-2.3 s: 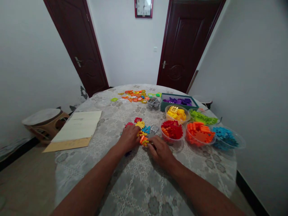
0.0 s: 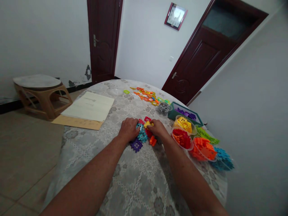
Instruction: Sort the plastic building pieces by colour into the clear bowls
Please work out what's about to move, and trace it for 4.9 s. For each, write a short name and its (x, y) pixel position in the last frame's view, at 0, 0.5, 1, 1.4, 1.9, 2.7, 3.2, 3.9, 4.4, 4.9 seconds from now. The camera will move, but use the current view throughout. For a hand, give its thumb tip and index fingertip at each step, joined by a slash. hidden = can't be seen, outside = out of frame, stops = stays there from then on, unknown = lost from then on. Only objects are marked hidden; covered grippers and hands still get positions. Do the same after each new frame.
yellow square gear piece: (148, 125) (147, 127) (182, 116) (190, 122) (198, 124) hidden hidden hidden hidden hidden
dark teal square pieces: (140, 127) (140, 127) (140, 127) (140, 127) (140, 127) (140, 127) (141, 132) (143, 139) (148, 138) (148, 137)
left hand: (138, 127)/(138, 123) (138, 127)/(138, 122) (138, 126)/(138, 121) (138, 126)/(140, 121) (140, 126)/(141, 121) (140, 127)/(141, 121) (141, 127)/(141, 121) (141, 147)/(144, 133) (147, 142)/(150, 136) (149, 141)/(150, 137)
right hand: (148, 126)/(150, 123) (148, 127)/(148, 125) (184, 117)/(182, 118) (193, 120)/(193, 122) (198, 125)/(198, 126) (181, 135)/(177, 130) (144, 149)/(154, 134) (148, 145)/(151, 137) (150, 145)/(150, 136) (151, 144)/(151, 139)

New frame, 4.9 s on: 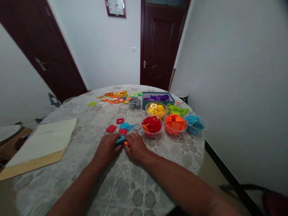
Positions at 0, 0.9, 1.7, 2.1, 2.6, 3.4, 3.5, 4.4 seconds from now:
orange building piece: (126, 143) (135, 133) (134, 137) (130, 139) (132, 138) (157, 121) (168, 121) hidden
grey solid square piece: hidden hidden (130, 141) (124, 144) (121, 142) (115, 137) (116, 136) (120, 138)
dark teal square pieces: (120, 140) hidden (104, 134) (113, 136) (111, 136) (107, 134) (107, 134) (111, 136)
right hand: (125, 146)/(124, 141) (132, 134)/(131, 128) (133, 138)/(130, 130) (125, 139)/(126, 134) (127, 137)/(127, 134) (157, 121)/(158, 117) (168, 119)/(169, 116) (162, 128)/(160, 125)

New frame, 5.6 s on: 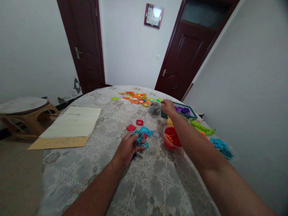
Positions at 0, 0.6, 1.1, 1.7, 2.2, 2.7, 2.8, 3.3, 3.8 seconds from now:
dark teal square pieces: (137, 136) (137, 138) (138, 137) (138, 137) (147, 143) (225, 142) (229, 146) hidden hidden
turquoise square piece: hidden hidden hidden hidden hidden (144, 142) (145, 143) (146, 139) (155, 150)
left hand: (140, 134)/(139, 133) (136, 132)/(140, 134) (136, 131)/(139, 134) (136, 132)/(140, 133) (147, 139)/(148, 137) (150, 140)/(147, 141) (152, 140)/(148, 142) (153, 144)/(150, 135) (157, 152)/(153, 150)
right hand: (163, 104)/(160, 103) (161, 115)/(157, 114) (156, 111)/(152, 107) (153, 120)/(149, 119) (153, 141)/(151, 141) (233, 143)/(230, 140) (239, 147)/(235, 144) (239, 156)/(232, 151) (167, 161)/(164, 152)

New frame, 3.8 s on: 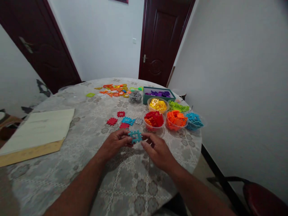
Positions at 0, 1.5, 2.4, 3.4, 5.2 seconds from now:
turquoise square piece: (135, 137) (125, 134) (122, 137) (127, 130) (118, 122)
left hand: (134, 138)/(132, 137) (110, 127)/(111, 124) (125, 141)/(121, 129) (129, 133)/(129, 122) (118, 118)/(118, 119)
right hand: (144, 143)/(141, 136) (157, 141)/(153, 133) (123, 125)/(126, 119) (130, 121)/(127, 125) (135, 117)/(129, 119)

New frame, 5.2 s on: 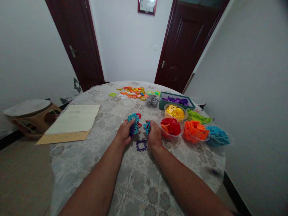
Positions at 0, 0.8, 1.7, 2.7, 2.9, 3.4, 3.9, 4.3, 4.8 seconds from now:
bright blue gear pieces: (147, 127) (226, 127) hidden hidden hidden hidden hidden hidden hidden
light blue square piece: (134, 118) (138, 117) (145, 124) (234, 124) (230, 131) hidden hidden hidden hidden
turquoise square piece: (136, 122) (140, 125) (144, 132) (142, 122) (141, 122) (141, 123) (146, 128) (149, 130) (233, 122)
turquoise open square piece: (136, 129) (139, 131) (143, 139) (141, 134) (141, 135) (141, 136) (144, 141) (147, 144) (144, 140)
red solid square piece: (140, 125) (140, 125) (146, 133) (144, 129) (144, 131) (145, 131) (149, 136) (151, 141) (146, 135)
purple square piece: (132, 130) (134, 130) (137, 139) (136, 135) (136, 136) (136, 138) (139, 142) (140, 144) (138, 140)
left hand: (136, 119)/(135, 120) (140, 122)/(139, 120) (147, 128)/(146, 127) (145, 125)/(144, 124) (145, 124)/(143, 125) (145, 124)/(143, 126) (149, 127)/(147, 130) (153, 133)/(152, 133) (150, 133)/(147, 130)
right hand: (152, 121)/(145, 122) (241, 130)/(234, 126) (195, 132)/(190, 129) (240, 125)/(240, 126) (233, 131)/(233, 132) (227, 131)/(225, 133) (178, 132)/(175, 130) (153, 129)/(151, 128) (237, 125)/(237, 124)

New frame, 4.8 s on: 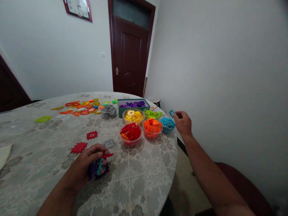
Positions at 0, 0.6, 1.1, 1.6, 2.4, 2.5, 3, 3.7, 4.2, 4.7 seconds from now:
turquoise open square piece: (100, 167) (98, 165) (95, 169) (102, 153) (102, 164) (96, 157) (102, 150) (103, 149) (113, 148) (133, 126)
red solid square piece: (108, 156) (105, 153) (105, 157) (112, 149) (120, 143) (122, 144) (148, 124) (124, 133) hidden hidden
purple square piece: (92, 170) (91, 168) (88, 175) (91, 166) (89, 176) (84, 173) (92, 165) (93, 166) (96, 168) (94, 158)
left hand: (107, 154)/(104, 151) (102, 150)/(101, 149) (99, 151)/(100, 149) (100, 148)/(102, 147) (104, 157)/(106, 147) (99, 153)/(98, 143) (100, 150)/(97, 145) (101, 149)/(98, 146) (108, 148)/(106, 147) (92, 152)/(94, 146)
right hand: (175, 115)/(175, 114) (174, 119)/(173, 119) (109, 159)/(101, 154) (117, 149)/(114, 148) (125, 144)/(124, 142) (126, 145)/(125, 143) (153, 123)/(151, 121) (131, 133)/(125, 132) (119, 147)/(117, 143) (138, 126)/(135, 127)

